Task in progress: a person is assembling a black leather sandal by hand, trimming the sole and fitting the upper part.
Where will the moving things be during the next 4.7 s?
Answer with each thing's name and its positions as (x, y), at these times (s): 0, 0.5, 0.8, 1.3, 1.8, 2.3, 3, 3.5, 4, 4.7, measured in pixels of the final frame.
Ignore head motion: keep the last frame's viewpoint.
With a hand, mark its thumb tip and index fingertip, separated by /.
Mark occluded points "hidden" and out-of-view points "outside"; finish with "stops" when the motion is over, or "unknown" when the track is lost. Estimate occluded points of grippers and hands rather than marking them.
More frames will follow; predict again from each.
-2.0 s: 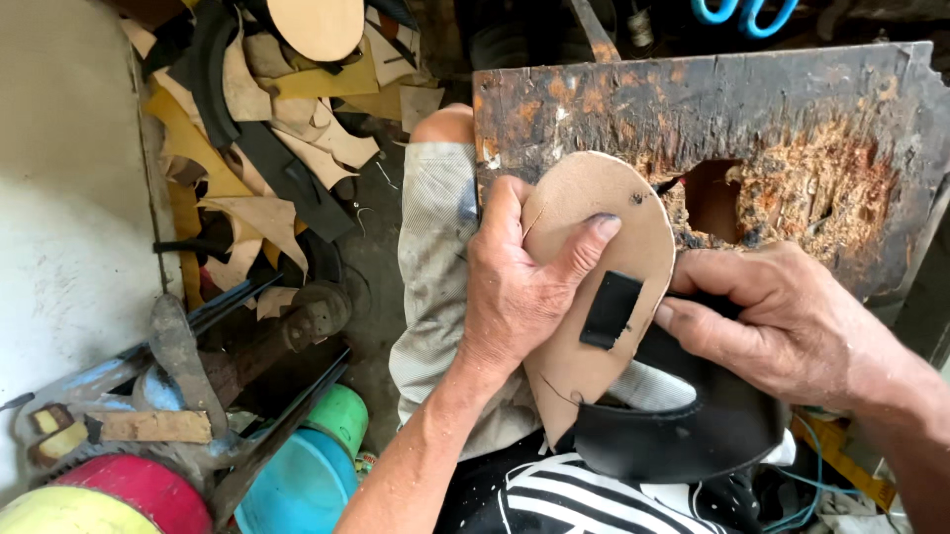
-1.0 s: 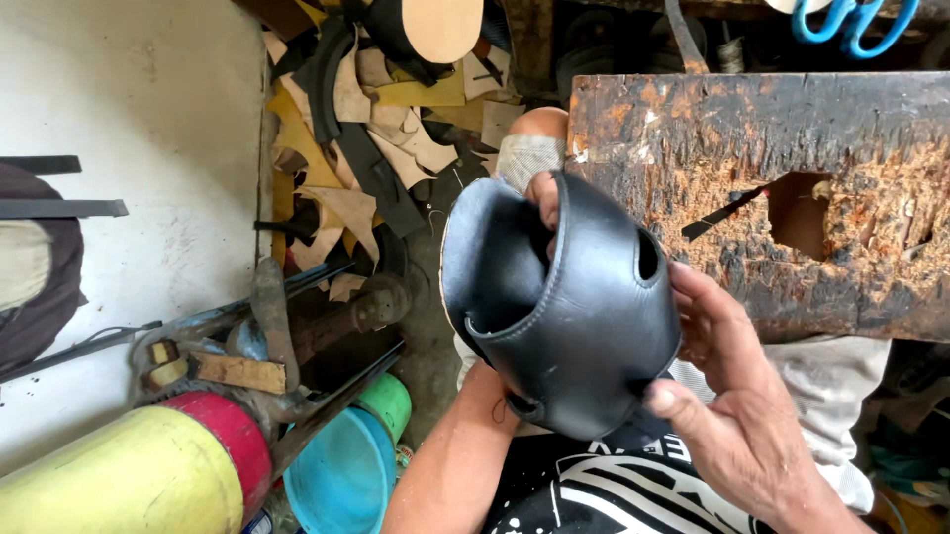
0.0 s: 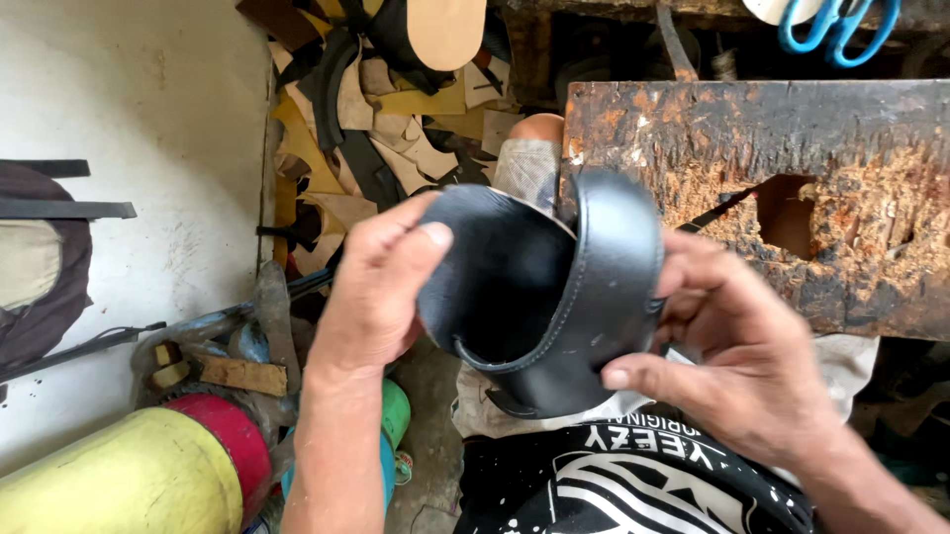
black leather sandal with tan sole: (542, 289) (642, 147) (656, 154) (639, 149) (657, 146) (660, 153) (659, 161) (657, 165) (672, 165) (649, 157)
left hand: (446, 229)/(491, 207) (534, 269)/(546, 214) (592, 270)/(580, 215) (570, 240)/(582, 216) (633, 283)/(628, 273) (654, 295)/(640, 281) (667, 305)/(641, 276) (650, 307)/(645, 273) (659, 304)/(615, 307) (679, 288)/(653, 297)
right hand: (616, 382)/(644, 299) (734, 255)/(772, 213) (685, 302)/(724, 259) (635, 325)/(657, 252) (707, 262)/(714, 261) (697, 246)/(720, 219) (681, 274)/(710, 238) (683, 285)/(696, 277) (695, 294)/(683, 269) (705, 195)/(697, 207)

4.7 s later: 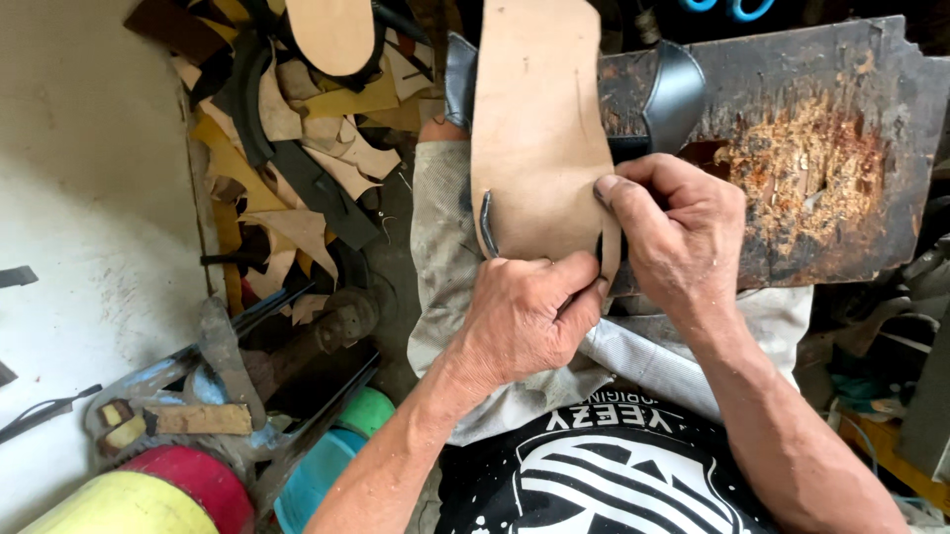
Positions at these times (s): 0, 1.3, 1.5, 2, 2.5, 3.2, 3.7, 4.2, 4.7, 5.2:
black leather sandal with tan sole: (552, 148) (550, 173) (545, 171) (538, 167) (541, 165) (546, 172) (540, 169) (545, 200) (576, 241) (581, 414)
left hand: (600, 281)/(577, 293) (560, 286)/(467, 156) (554, 277)/(463, 157) (545, 269)/(464, 168) (542, 252)/(469, 168) (530, 258)/(459, 163) (525, 242)/(460, 163) (492, 231)/(478, 166) (558, 373)/(480, 240) (468, 406)/(478, 323)
right hand: (614, 179)/(609, 193) (609, 285)/(605, 293) (598, 283)/(598, 291) (579, 279)/(586, 287) (575, 271)/(598, 287) (588, 288)/(585, 262) (578, 280)/(606, 275) (610, 283)/(656, 249) (679, 292)/(706, 240) (762, 372)/(701, 181)

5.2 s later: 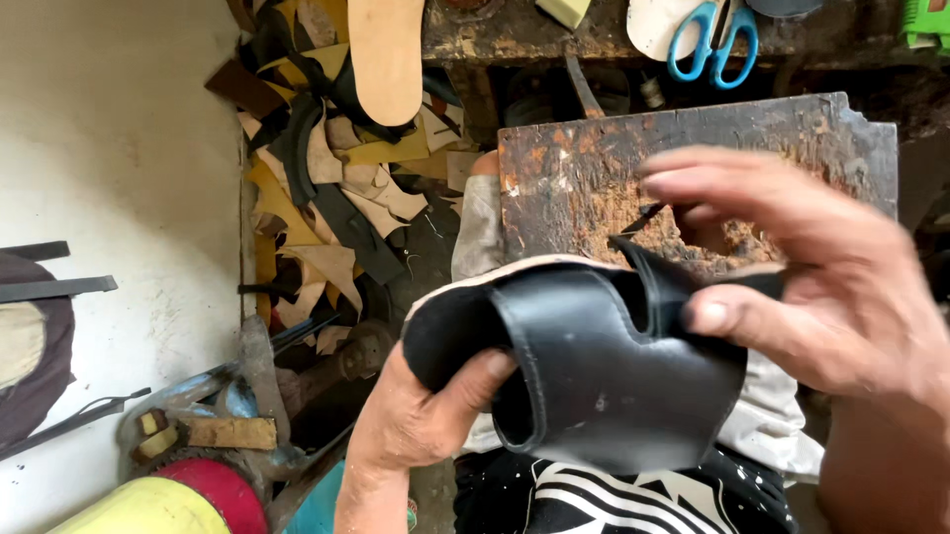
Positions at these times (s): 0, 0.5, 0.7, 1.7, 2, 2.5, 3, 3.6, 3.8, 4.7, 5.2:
black leather sandal with tan sole: (586, 356) (575, 389) (583, 376) (624, 321) (646, 347) (678, 311) (612, 273) (655, 274) (654, 277) (645, 295) (628, 276)
left hand: (502, 354)/(510, 299) (530, 339)/(545, 332) (527, 331)/(510, 355) (509, 280)/(573, 257) (556, 358)/(625, 353) (635, 377)/(649, 358) (578, 311)/(554, 338) (620, 349)/(628, 288) (617, 342)/(631, 293) (576, 338)/(587, 354) (603, 350)/(626, 347)
right hand: (706, 310)/(668, 194) (575, 356)/(552, 308) (624, 324)/(551, 300) (711, 285)/(677, 277) (752, 296)/(726, 296) (795, 260)/(775, 237) (721, 286)/(718, 237) (702, 321)/(717, 243) (713, 318)/(720, 240) (732, 285)/(740, 207) (750, 395)/(710, 325)

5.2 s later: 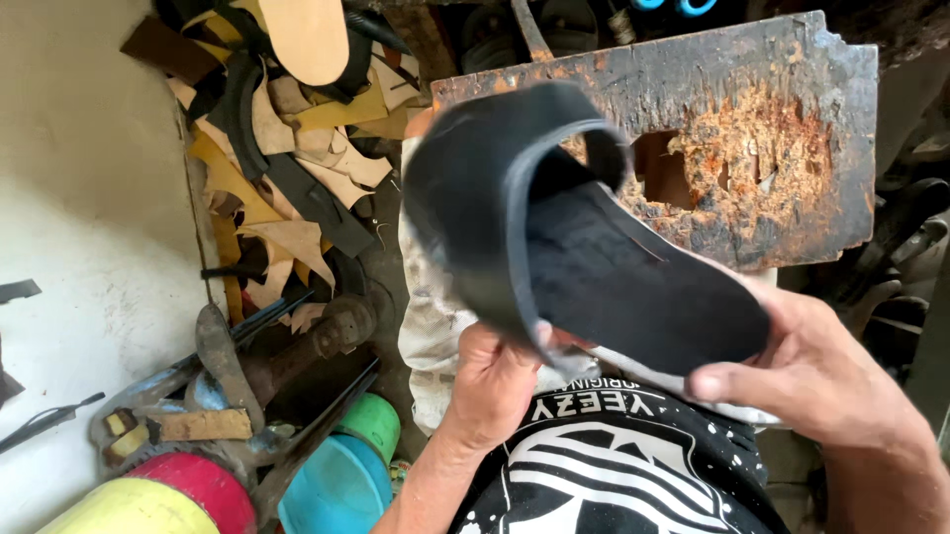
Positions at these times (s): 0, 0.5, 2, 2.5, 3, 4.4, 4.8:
black leather sandal with tan sole: (572, 245) (574, 201) (570, 228) (577, 220) (575, 238) (526, 237) (492, 258)
green utility knife: hidden hidden outside outside outside (686, 269) (655, 261)
left hand: (546, 330)/(574, 323) (602, 401)/(625, 349) (566, 228)/(574, 161) (576, 244)/(575, 138) (577, 217)/(627, 161) (537, 313)/(552, 291) (501, 331)/(516, 308)
right hand: (701, 371)/(664, 291) (707, 159)/(709, 155) (587, 101)/(601, 56) unknown

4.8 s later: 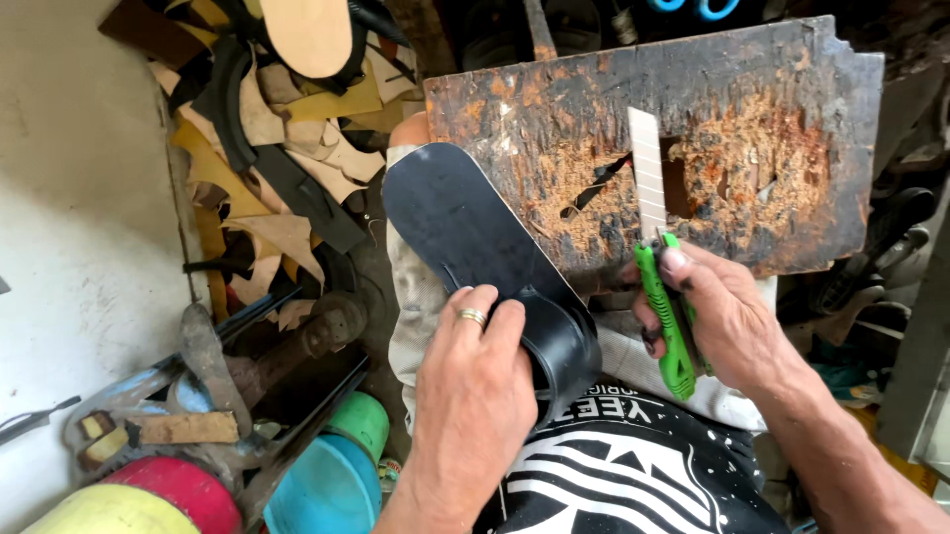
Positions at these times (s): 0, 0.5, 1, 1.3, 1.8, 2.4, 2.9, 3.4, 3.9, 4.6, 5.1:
black leather sandal with tan sole: (490, 267) (489, 267) (491, 268) (490, 267) (487, 269) (484, 258) (473, 251) (468, 261) stops
green utility knife: (659, 274) (653, 272) (638, 298) (627, 305) (648, 328) (725, 382) (730, 267) (680, 280) (680, 283) (670, 300) (636, 293)
left hand: (498, 343)/(513, 320) (494, 332)/(510, 323) (494, 332)/(513, 321) (496, 329)/(512, 319) (494, 331)/(511, 318) (510, 335)/(505, 305) (517, 340)/(500, 280) (526, 352)/(501, 288) (510, 348)/(495, 297) stops
right hand: (667, 249)/(630, 279) (634, 290)/(656, 187) (618, 320)/(619, 224) (635, 294)/(610, 240) (654, 325)/(629, 230) (738, 320)/(671, 292) (858, 299)/(707, 244) (743, 272)/(670, 252) (685, 295)/(672, 251) (672, 318)/(684, 275) (610, 292)/(636, 251)

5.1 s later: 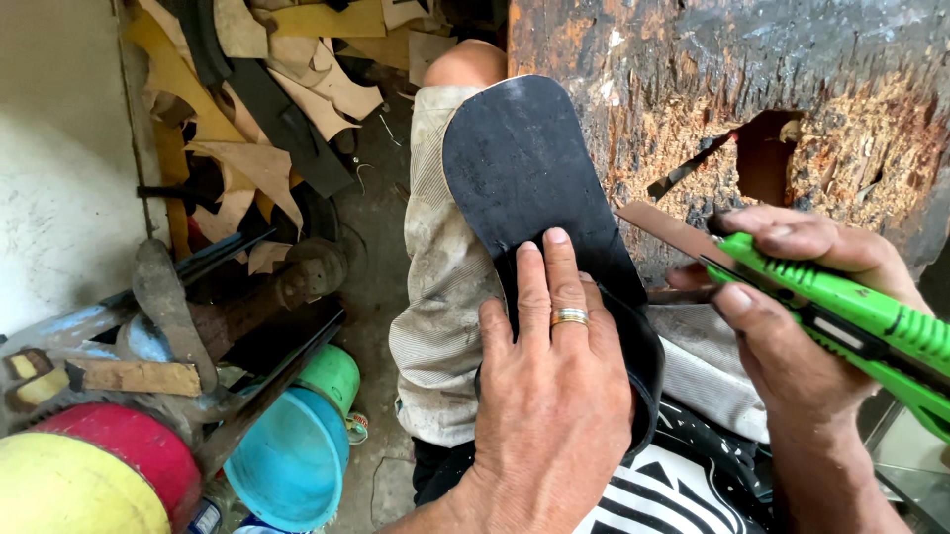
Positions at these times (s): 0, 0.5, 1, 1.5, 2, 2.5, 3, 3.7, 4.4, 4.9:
green utility knife: (809, 304) (794, 290) (792, 290) (788, 292) (779, 324) (776, 313) (773, 313) (774, 315) (776, 318) (781, 271)
right hand: (731, 291)/(782, 246) (695, 269)/(743, 229) (692, 267)/(739, 230) (691, 268)/(731, 233) (662, 257)/(704, 251) (666, 245)/(699, 247) (673, 262)/(703, 238) (674, 265)/(709, 252) (683, 277)/(709, 263) (703, 249)/(745, 223)

